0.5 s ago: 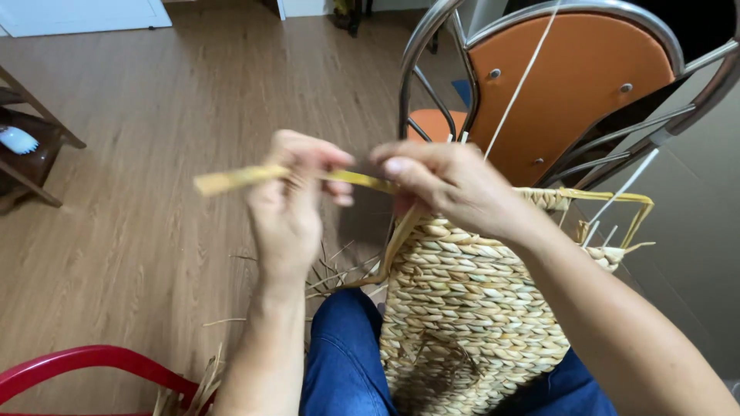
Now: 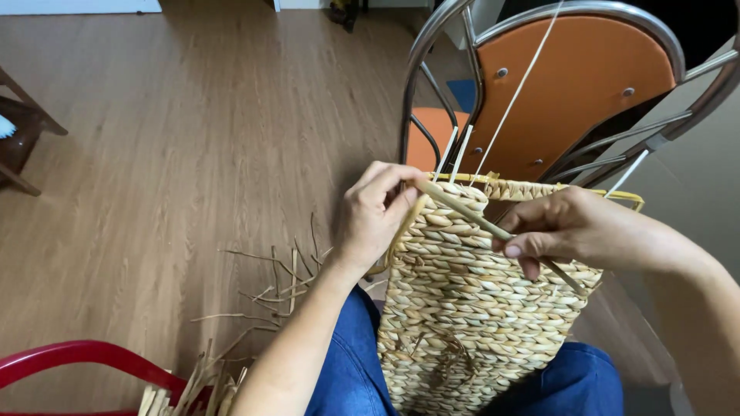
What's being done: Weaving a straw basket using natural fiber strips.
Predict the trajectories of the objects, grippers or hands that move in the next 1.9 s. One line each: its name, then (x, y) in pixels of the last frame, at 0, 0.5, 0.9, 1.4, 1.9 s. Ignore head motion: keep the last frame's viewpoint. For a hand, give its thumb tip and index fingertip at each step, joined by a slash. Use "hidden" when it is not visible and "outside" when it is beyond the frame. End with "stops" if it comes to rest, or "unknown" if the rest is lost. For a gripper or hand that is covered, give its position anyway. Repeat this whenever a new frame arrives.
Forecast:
long greenish-yellow straw strip: (497, 232) (502, 218) (503, 227) (444, 310) (501, 281)
tan straw strip: (400, 235) (401, 218) (376, 181) (442, 178) hidden
left hand: (418, 194)/(419, 173) (409, 232)/(402, 210) (387, 185)/(387, 176) (405, 193)/(416, 184) (430, 214)/(439, 194)
right hand: (501, 246)/(496, 244) (557, 244)/(544, 254) (557, 251)/(553, 264) (508, 236)/(489, 229) (475, 188)/(460, 193)

